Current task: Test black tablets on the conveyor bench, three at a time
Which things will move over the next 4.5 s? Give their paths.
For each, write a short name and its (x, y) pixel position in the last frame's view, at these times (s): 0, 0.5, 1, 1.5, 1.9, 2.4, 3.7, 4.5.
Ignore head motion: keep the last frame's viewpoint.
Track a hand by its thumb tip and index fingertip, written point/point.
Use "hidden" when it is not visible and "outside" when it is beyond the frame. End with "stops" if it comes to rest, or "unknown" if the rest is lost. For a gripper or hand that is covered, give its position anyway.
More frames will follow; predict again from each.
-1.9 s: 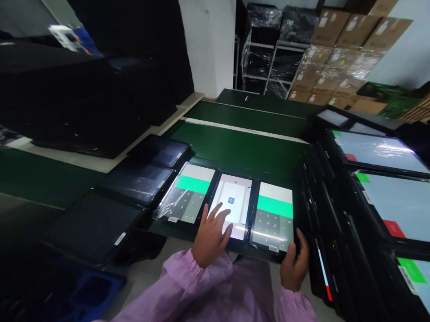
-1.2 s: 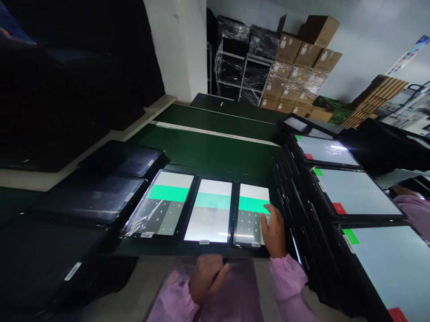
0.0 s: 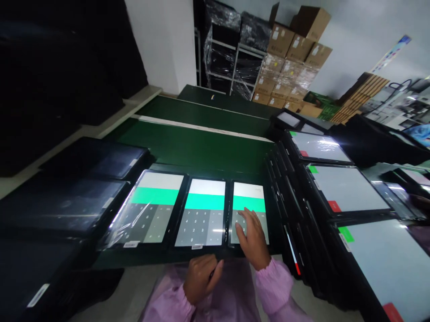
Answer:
left hand: (219, 260)/(216, 276) (220, 263)/(217, 274) (219, 262)/(215, 277) (210, 248)/(214, 241) (212, 214)/(217, 202) stops
right hand: (240, 223)/(240, 211) (259, 215)/(259, 205) (269, 224)/(273, 213) (272, 231)/(271, 221) stops

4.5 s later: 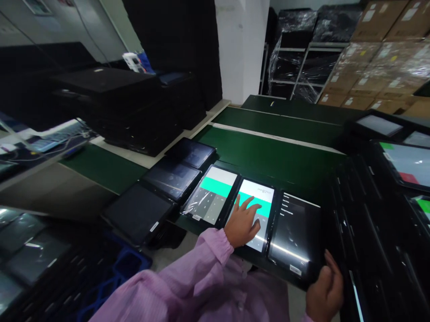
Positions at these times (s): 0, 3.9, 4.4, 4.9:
left hand: (256, 220)/(264, 209) (197, 187)/(195, 177) (201, 184)/(200, 177) (206, 169)/(211, 162)

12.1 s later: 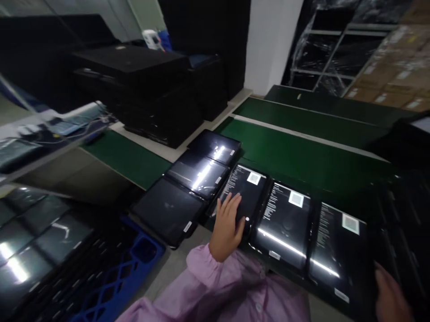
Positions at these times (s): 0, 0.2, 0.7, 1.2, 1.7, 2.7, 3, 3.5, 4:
left hand: (241, 218)/(244, 198) (262, 246)/(267, 221) (276, 266)/(280, 236) (267, 255)/(275, 241) (270, 253)/(276, 238) (241, 184)/(245, 173) (227, 175)/(226, 165) (227, 178)/(232, 170) (229, 182)/(237, 179)

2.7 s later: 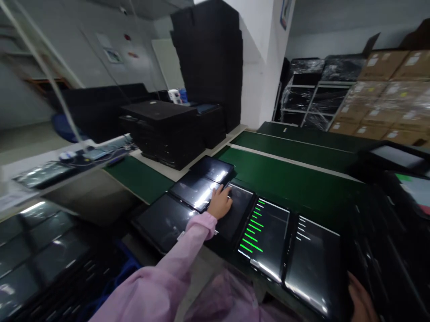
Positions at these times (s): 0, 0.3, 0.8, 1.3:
left hand: (228, 198)/(231, 189) (216, 191)/(217, 183) (216, 193)/(221, 187) (218, 197)/(225, 194)
right hand: (350, 280)/(345, 272) (338, 268)/(342, 258) (310, 240)/(312, 231) (300, 245)/(302, 235)

